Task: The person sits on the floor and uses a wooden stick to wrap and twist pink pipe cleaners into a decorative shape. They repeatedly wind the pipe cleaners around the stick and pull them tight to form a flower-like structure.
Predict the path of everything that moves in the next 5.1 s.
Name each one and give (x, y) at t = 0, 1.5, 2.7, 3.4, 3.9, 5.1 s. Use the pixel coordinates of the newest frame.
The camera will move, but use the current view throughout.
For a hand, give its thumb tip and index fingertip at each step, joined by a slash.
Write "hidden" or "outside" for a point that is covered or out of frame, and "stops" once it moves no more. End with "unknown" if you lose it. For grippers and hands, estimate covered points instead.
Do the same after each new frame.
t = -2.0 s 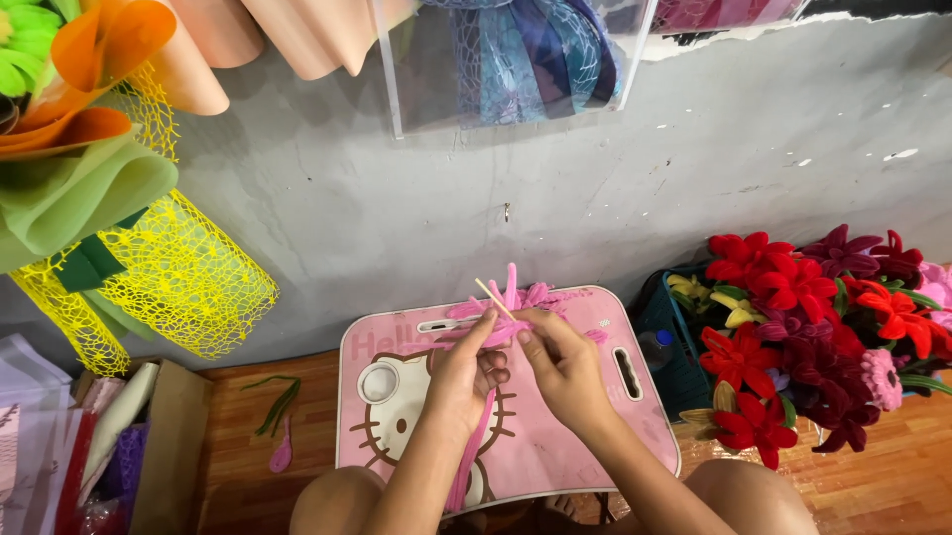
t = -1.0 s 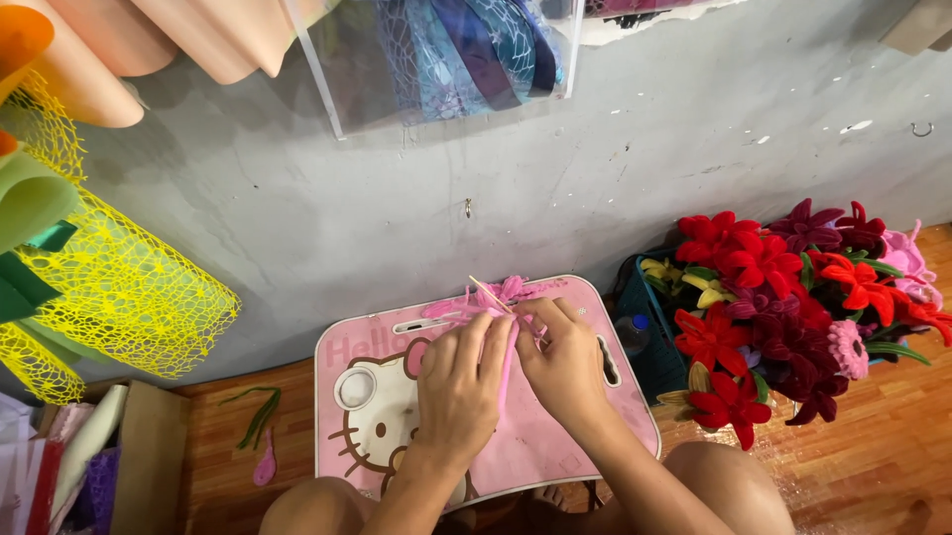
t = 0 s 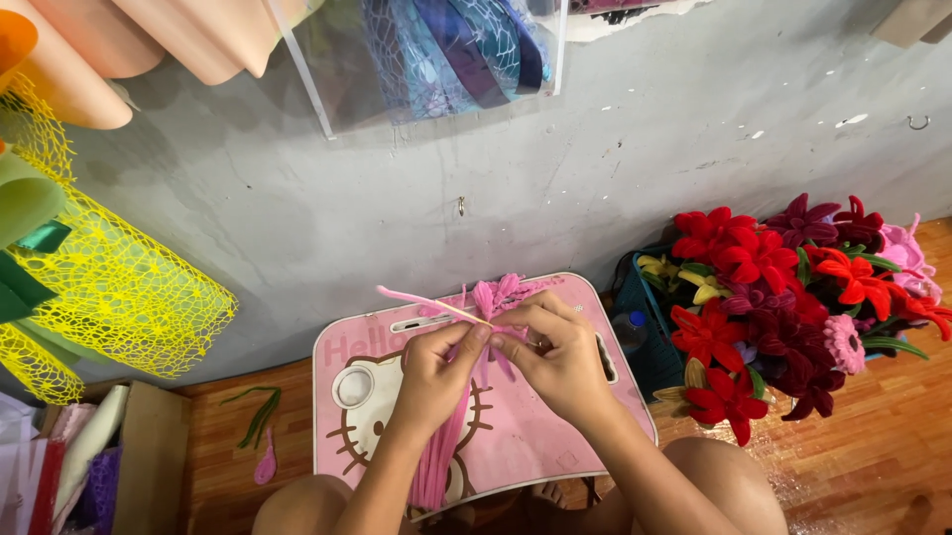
thin wooden stick: (485, 322) (499, 346) hidden (510, 355) (506, 334) (513, 427)
fan-shaped pink pipe cleaner piece: (489, 330) (490, 353) (505, 369) (531, 373) (515, 354) (541, 431)
left hand: (486, 329)/(487, 364) (463, 346)/(466, 355) (485, 370)/(488, 376) (499, 363)/(501, 376) (502, 362)/(499, 380) (519, 404)/(493, 422)
right hand: (492, 335)/(490, 320) (496, 353)/(500, 350) (515, 362)/(518, 368) (523, 370)/(514, 370) (522, 347)/(517, 351) (531, 418)/(537, 424)

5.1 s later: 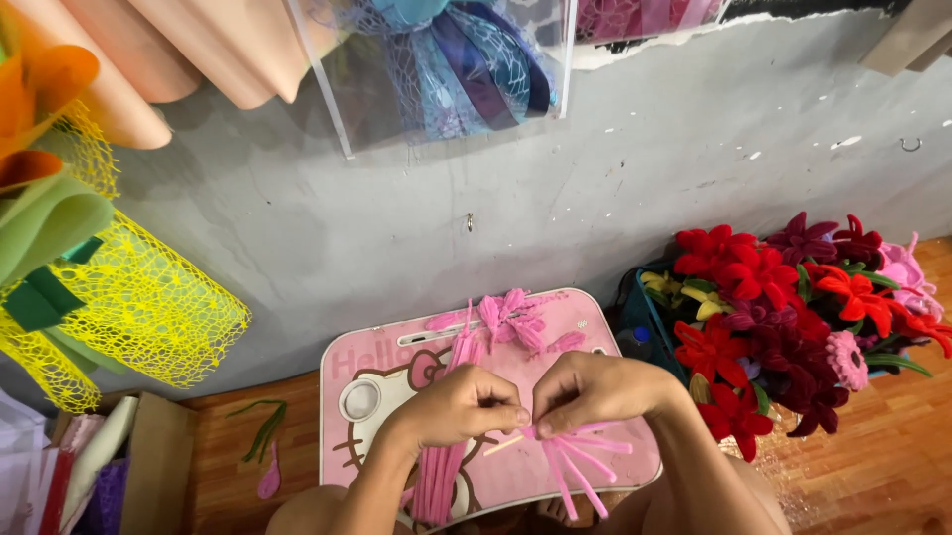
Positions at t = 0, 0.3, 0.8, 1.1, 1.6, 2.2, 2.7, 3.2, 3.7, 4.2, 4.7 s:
thin wooden stick: (521, 437) (513, 327) (513, 440) (507, 331) (483, 336) (466, 323) (464, 333) (463, 330) (483, 333) (483, 334) (502, 353)
fan-shaped pink pipe cleaner piece: (547, 441) (524, 347) (543, 442) (507, 343) (485, 339) (477, 325) (477, 331) (458, 339) (483, 341) (485, 344) (506, 362)
left hand: (526, 415)/(501, 432) (504, 346)/(513, 364) (514, 421)/(501, 437) (491, 334)/(503, 340) (482, 334)/(485, 350) (459, 315)/(461, 305) (457, 324)/(457, 319) (442, 322)/(444, 313) (467, 328)/(472, 317) (467, 325)/(466, 330) (500, 348)/(500, 342)
right hand: (538, 428)/(544, 434) (524, 340)/(514, 344) (533, 430)/(527, 430) (510, 335)/(507, 339) (488, 338)/(498, 350) (495, 349)/(487, 369) (494, 347)/(498, 352) (506, 358)/(492, 337) (523, 347)/(515, 338) (515, 346)/(511, 338) (520, 353)/(512, 352)

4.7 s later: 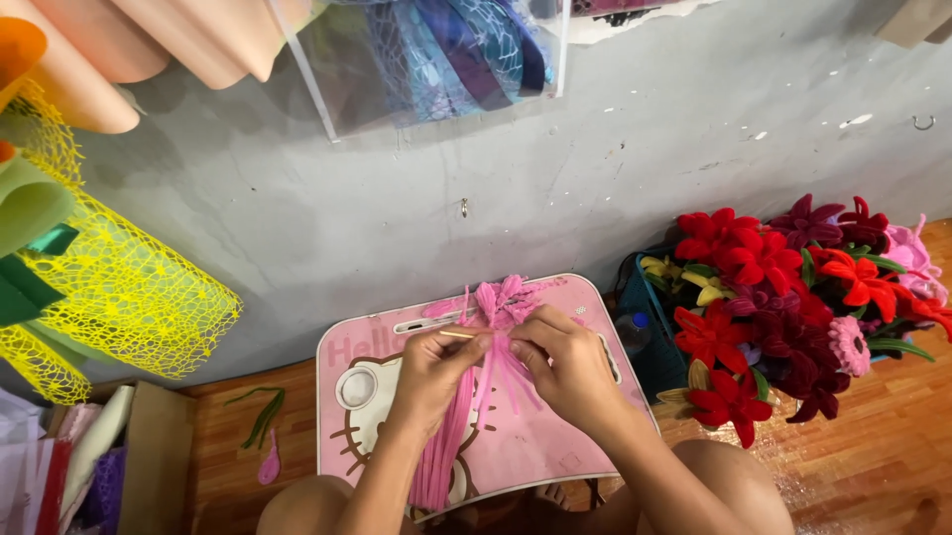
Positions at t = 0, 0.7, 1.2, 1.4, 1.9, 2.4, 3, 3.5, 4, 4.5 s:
thin wooden stick: (495, 340) (485, 326) (498, 346) (515, 351) (563, 290) (494, 337) (498, 346) (539, 309) (511, 325) (535, 308)
fan-shaped pink pipe cleaner piece: (500, 349) (475, 332) (486, 351) (489, 361) (480, 350) (490, 354) (489, 357) (475, 337) (479, 341) (459, 330)
left hand: (494, 336)/(493, 329) (457, 316)/(443, 281) (483, 352)/(475, 356) (481, 359)/(474, 363) (469, 353)/(466, 352) (490, 353)/(485, 348) (485, 349)/(478, 348) (470, 342)/(465, 337) (477, 341)/(474, 336) (453, 333)/(450, 327)
right hand: (515, 341)/(506, 340) (517, 340)/(503, 337) (515, 349)/(503, 347) (523, 350)/(511, 352) (566, 324)/(559, 319) (506, 351)/(500, 346) (504, 355)/(498, 350) (519, 343)/(513, 347) (498, 346)/(497, 352) (505, 338)/(498, 338)

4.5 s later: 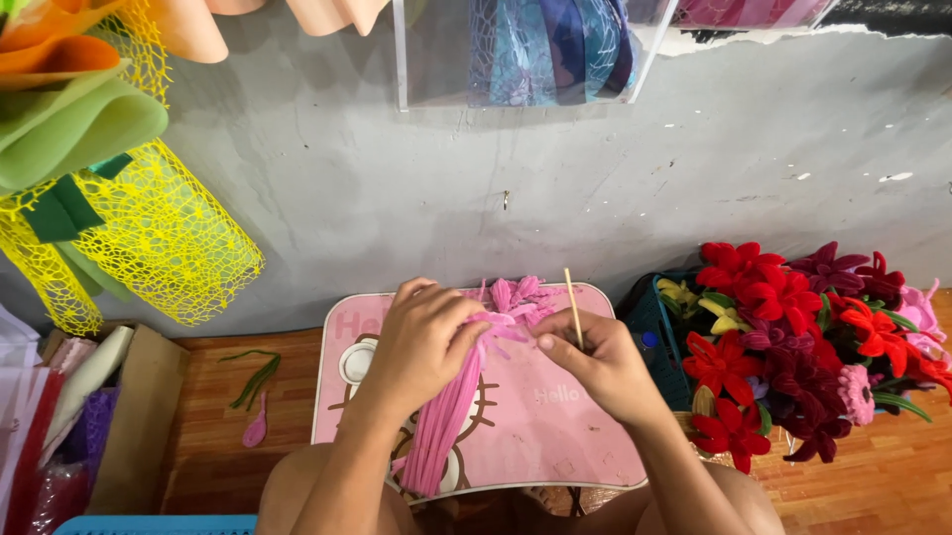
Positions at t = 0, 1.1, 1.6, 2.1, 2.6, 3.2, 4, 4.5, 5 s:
thin wooden stick: (574, 312) (596, 325) (656, 295) (812, 274) (590, 318) (568, 306) (541, 320) (522, 329) (524, 319)
fan-shaped pink pipe cleaner piece: (494, 322) (486, 318) (500, 327) (389, 264) (516, 306) (503, 301) (465, 284) (429, 267) (433, 265)
left hand: (488, 324)/(485, 318) (472, 318)/(472, 313) (490, 330)/(493, 327) (374, 271)/(375, 262) (509, 319)/(507, 312) (511, 315)/(499, 321) (471, 288)/(472, 302) (437, 268)/(440, 280) (440, 272)/(438, 281)
right hand: (541, 337)/(532, 337) (571, 329)/(569, 332) (602, 308)/(598, 310) (710, 282)/(705, 288) (539, 307)/(531, 294) (533, 316)/(523, 329) (508, 339)/(510, 350) (506, 347)/(498, 358) (504, 346)/(498, 355)

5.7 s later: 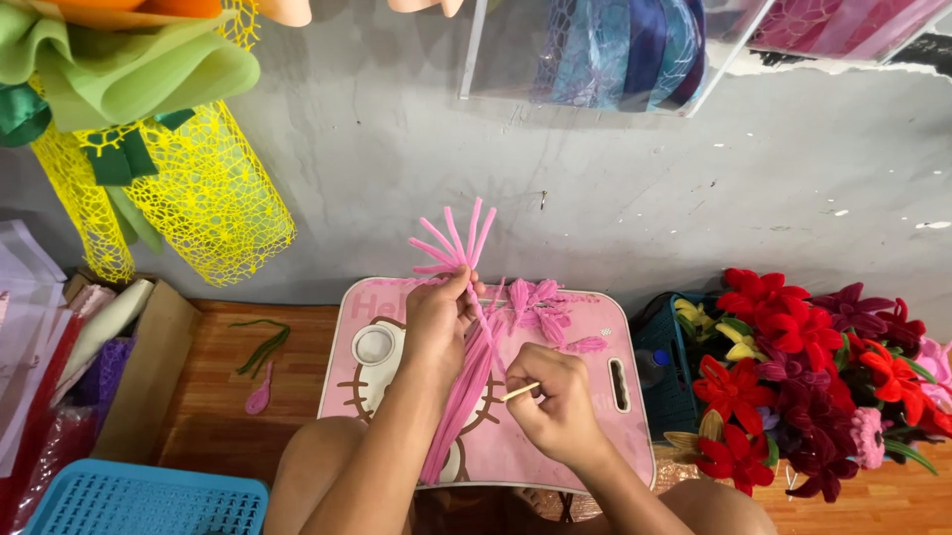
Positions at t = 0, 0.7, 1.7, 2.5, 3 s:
thin wooden stick: (521, 391) (719, 261) (635, 307) (651, 306) (655, 320)
fan-shaped pink pipe cleaner piece: (464, 263) (564, 330) (563, 316) (579, 311) (586, 315)
left hand: (468, 267)/(475, 276) (564, 343)/(559, 347) (550, 317)/(549, 318) (561, 316)/(555, 310) (574, 321)/(596, 303)
right hand: (515, 382)/(519, 397) (669, 299)/(654, 307) (562, 317)/(559, 337) (580, 315)/(575, 331) (580, 327)/(579, 355)

